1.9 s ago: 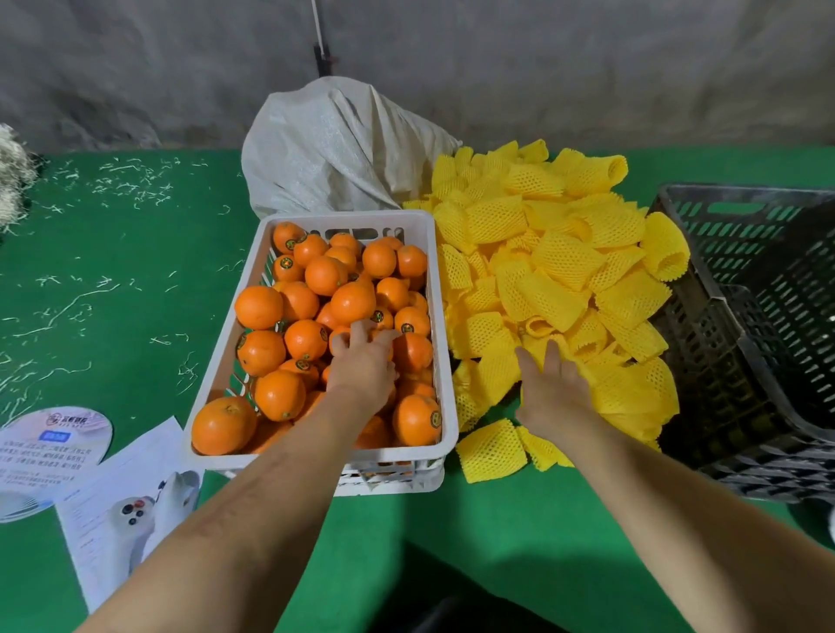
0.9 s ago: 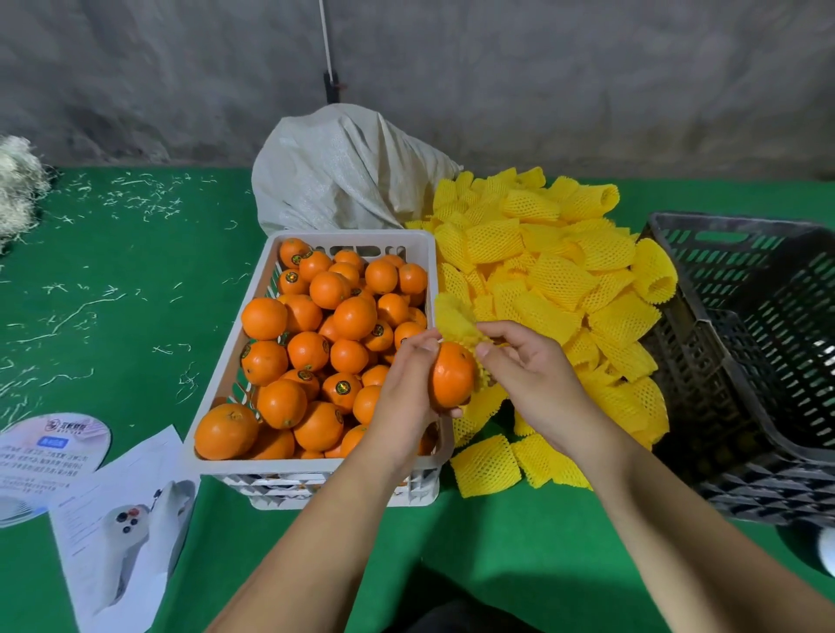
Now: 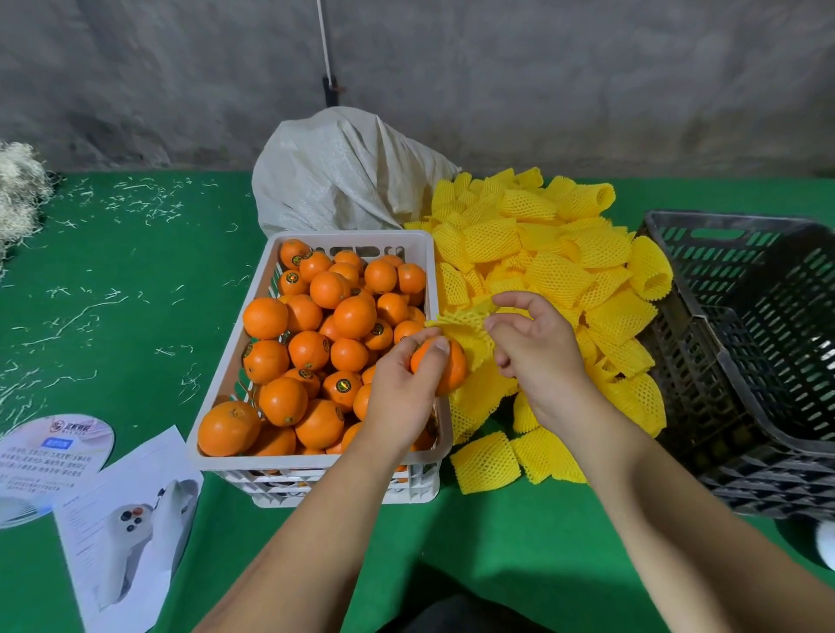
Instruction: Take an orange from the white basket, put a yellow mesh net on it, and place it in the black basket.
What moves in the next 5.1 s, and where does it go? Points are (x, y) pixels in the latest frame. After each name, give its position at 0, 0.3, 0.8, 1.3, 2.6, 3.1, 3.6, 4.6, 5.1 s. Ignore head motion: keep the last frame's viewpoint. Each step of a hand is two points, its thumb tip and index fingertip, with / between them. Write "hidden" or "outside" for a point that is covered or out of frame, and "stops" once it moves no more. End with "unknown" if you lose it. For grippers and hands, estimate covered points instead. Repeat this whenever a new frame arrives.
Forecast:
orange: (441, 364) (423, 346) (451, 339) (487, 334) (709, 297) (717, 325) (724, 348) hidden hidden
yellow mesh net: (466, 329) (442, 323) (458, 329) (486, 321) (704, 291) (715, 322) (724, 348) hidden hidden
orange: hidden hidden hidden hidden hidden hidden (403, 335) (453, 334) (475, 349)
yellow mesh net: hidden hidden hidden hidden hidden hidden hidden (480, 318) (480, 297)
left hand: (442, 334)/(446, 326) (423, 326)/(390, 307) (418, 326)/(442, 317) (434, 335)/(453, 331) (420, 357)/(420, 347) unknown
right hand: (487, 322)/(492, 303) (465, 343)/(449, 328) (438, 372)/(460, 299) (475, 348)/(502, 293) (683, 301)/(723, 265) (740, 338)/(782, 303) (556, 367)/(556, 333) (493, 340)/(482, 310) (474, 296)/(489, 298)

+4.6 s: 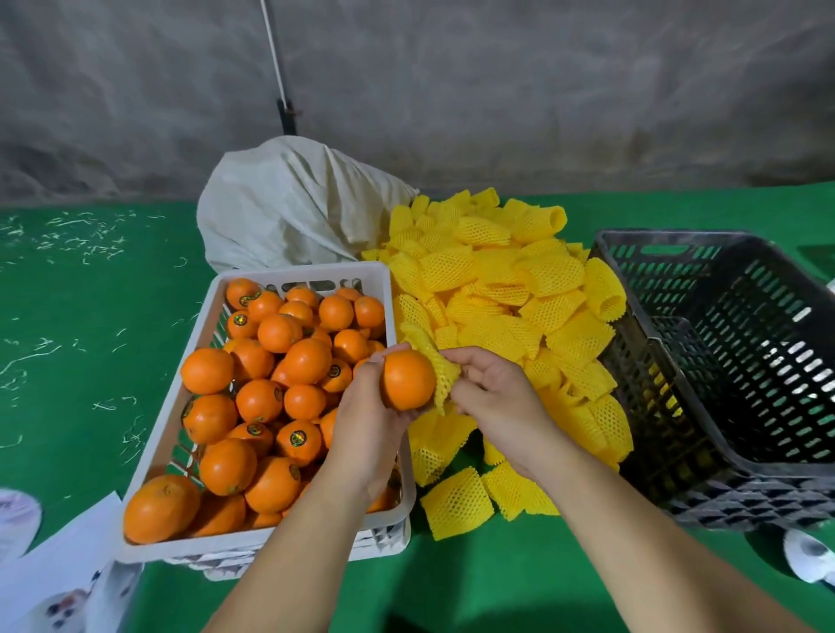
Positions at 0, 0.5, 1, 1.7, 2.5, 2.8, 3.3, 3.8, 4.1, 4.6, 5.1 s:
orange: (408, 380) (418, 411) (378, 386) (389, 384) (438, 362) (445, 363) (408, 383) (389, 378) (443, 371) (726, 372) (728, 405)
yellow mesh net: (434, 362) (425, 349) (399, 352) (401, 352) (435, 358) (437, 358) (412, 381) (395, 375) (436, 371) (723, 374) (730, 405)
left hand: (404, 384)/(410, 365) (406, 362)/(436, 354) (382, 365)/(374, 342) (387, 365)/(374, 348) (408, 385)/(402, 368) (416, 381)/(409, 360) (391, 345)/(400, 351) (349, 342)/(377, 343) (382, 346)/(403, 343) (347, 456)/(355, 422) (346, 482)/(345, 465)
right hand: (450, 385)/(435, 355) (427, 340)/(443, 340) (438, 357)/(435, 360) (422, 397)/(427, 380) (426, 366)/(454, 324) (430, 373)/(452, 323) (444, 375)/(428, 342) (444, 370)/(431, 345) (425, 371)/(442, 337) (762, 355)/(756, 332) (593, 376)/(601, 342)

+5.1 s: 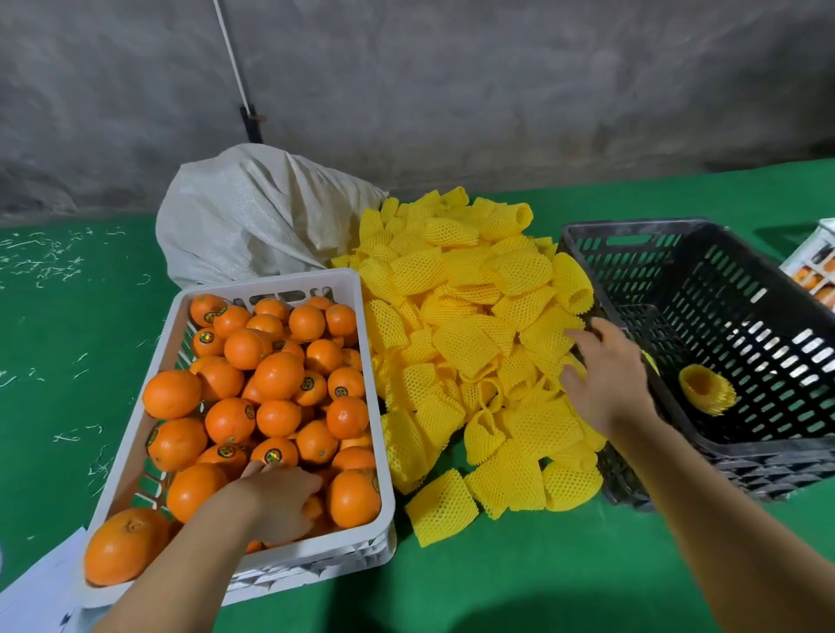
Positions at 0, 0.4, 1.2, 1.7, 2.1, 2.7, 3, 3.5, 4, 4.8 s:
orange: (303, 506) (327, 390) (385, 390) (410, 393) (426, 401) (368, 377) (382, 371) (422, 359) (425, 355) (403, 376)
yellow mesh net: (466, 346) (466, 346) (451, 341) (436, 364) (431, 346) (411, 352) (401, 350) (419, 349) (413, 346) (400, 374)
left hand: (324, 498)/(324, 480) (343, 380)/(320, 356) (390, 378)/(375, 351) (393, 363)/(407, 354) (448, 397)/(440, 354) (394, 370)/(341, 327) (374, 372)/(364, 334) (372, 365)/(377, 348) (387, 377)/(384, 376) (390, 337)/(402, 340)
right hand: (565, 370)/(571, 336) (469, 400)/(457, 376) (479, 376)/(473, 360) (438, 365)/(435, 333) (429, 358)/(429, 353) (416, 381)/(406, 369) (383, 413)/(405, 348) (407, 389)/(441, 324) (401, 376)/(439, 320) (443, 371)/(435, 340)

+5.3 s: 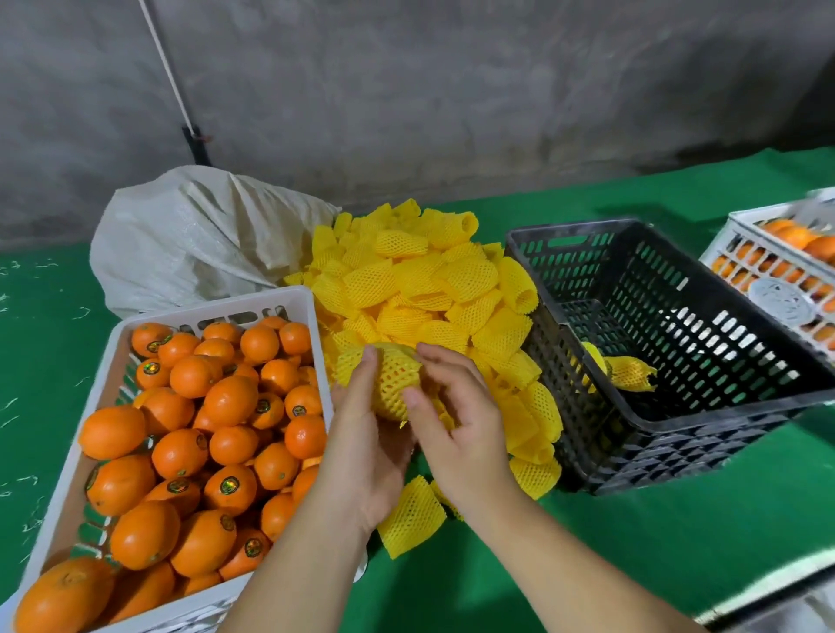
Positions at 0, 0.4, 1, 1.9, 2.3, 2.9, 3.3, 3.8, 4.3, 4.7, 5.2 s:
orange: (389, 382) (609, 313) (635, 404) hidden hidden hidden hidden hidden hidden hidden hidden
yellow mesh net: (385, 381) (602, 312) (635, 404) hidden hidden hidden hidden hidden hidden hidden hidden
orange: hidden hidden hidden (270, 453) (267, 396) (331, 394) (306, 399) (356, 371) (360, 374) (479, 322) hidden
yellow mesh net: hidden hidden hidden (413, 357) (365, 371) (348, 361) (312, 372) (346, 358) (352, 368) (471, 319) hidden
left hand: (380, 351)/(399, 349) (347, 369)/(321, 346) (325, 452)/(315, 414) (286, 470)/(267, 424) (285, 392)/(258, 366) (358, 401)/(322, 363) (327, 404)/(278, 368) (309, 394)/(336, 382) (334, 400)/(330, 363) (320, 418)/(316, 386) (275, 492)/(264, 433)
right hand: (397, 395)/(412, 355) (591, 314)/(621, 288) (506, 335)/(507, 310) (429, 339)/(426, 327) (376, 357)/(384, 351) (359, 366)/(360, 361) (332, 408)/(316, 378) (338, 391)/(365, 325) (348, 399)/(367, 334) (463, 327)/(486, 285) (610, 365)/(616, 333)

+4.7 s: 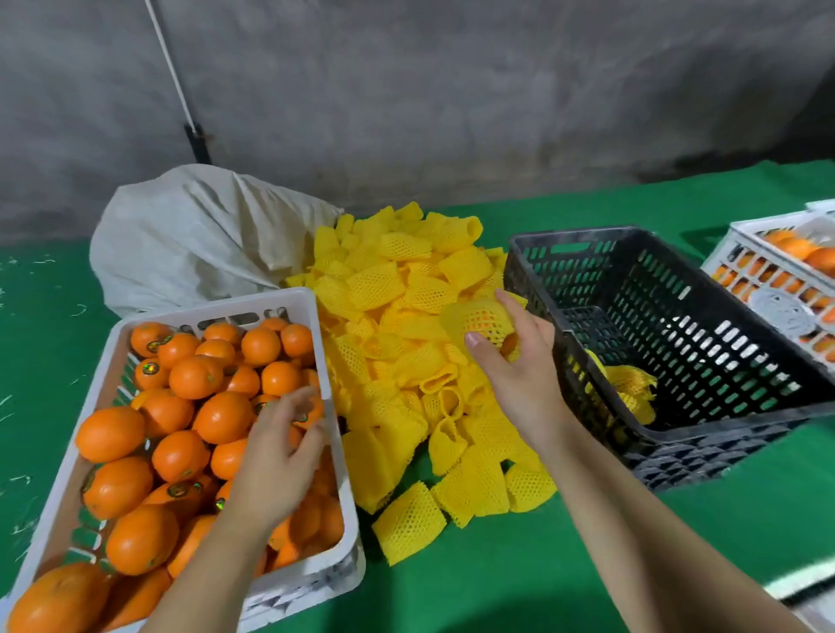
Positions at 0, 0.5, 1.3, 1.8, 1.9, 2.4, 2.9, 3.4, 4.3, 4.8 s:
orange: hidden hidden (249, 463) (324, 407) (342, 395) (356, 430) (318, 412) (298, 410) (349, 382) (355, 386)
yellow mesh net: hidden (502, 340) (501, 340) (448, 333) (413, 347) (370, 363) (347, 356) (304, 377) (347, 373) (354, 384)
left hand: (323, 422)/(320, 390) (275, 495)/(264, 436) (263, 448)/(245, 432) (304, 399)/(318, 388) (311, 385)/(333, 379) (340, 398)/(361, 381) (332, 391)/(303, 361) (266, 378)/(291, 382) (293, 380)/(311, 374) (310, 359)/(346, 353)
right hand: (470, 333)/(494, 291) (614, 373)/(620, 340) (479, 390)/(491, 370) (465, 343)/(468, 331) (426, 359)/(443, 335) (364, 396)/(356, 403) (376, 369)/(366, 356) (324, 427)/(321, 401) (337, 401)/(361, 345) (345, 396)/(355, 342)

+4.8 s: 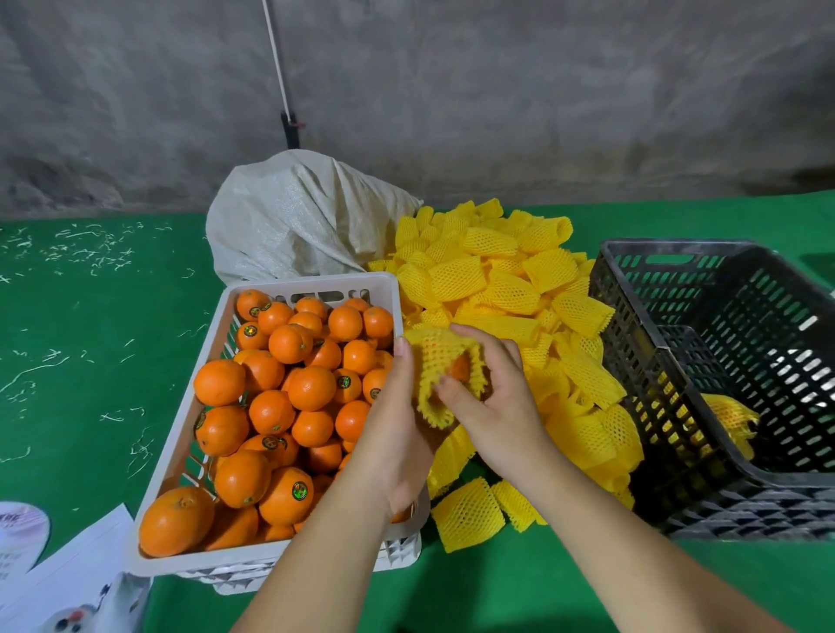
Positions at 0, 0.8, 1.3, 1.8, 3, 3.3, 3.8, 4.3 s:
orange: (447, 372) (492, 358) (748, 337) hidden hidden hidden hidden hidden
yellow mesh net: (444, 369) (487, 357) (748, 334) hidden hidden hidden hidden hidden
orange: hidden hidden hidden (380, 474) (414, 384) (438, 398) (412, 384) (400, 393)
yellow mesh net: hidden hidden hidden hidden (454, 363) (461, 347) (450, 361) (418, 358)
left hand: (411, 339)/(438, 339) (386, 369)/(374, 362) unknown
right hand: (438, 379)/(451, 329) (480, 358)/(494, 311) (738, 347)/(768, 318) (600, 361)/(622, 326) (463, 359)/(455, 349) (452, 359)/(459, 364) (458, 361)/(456, 366) (431, 397)/(424, 374)

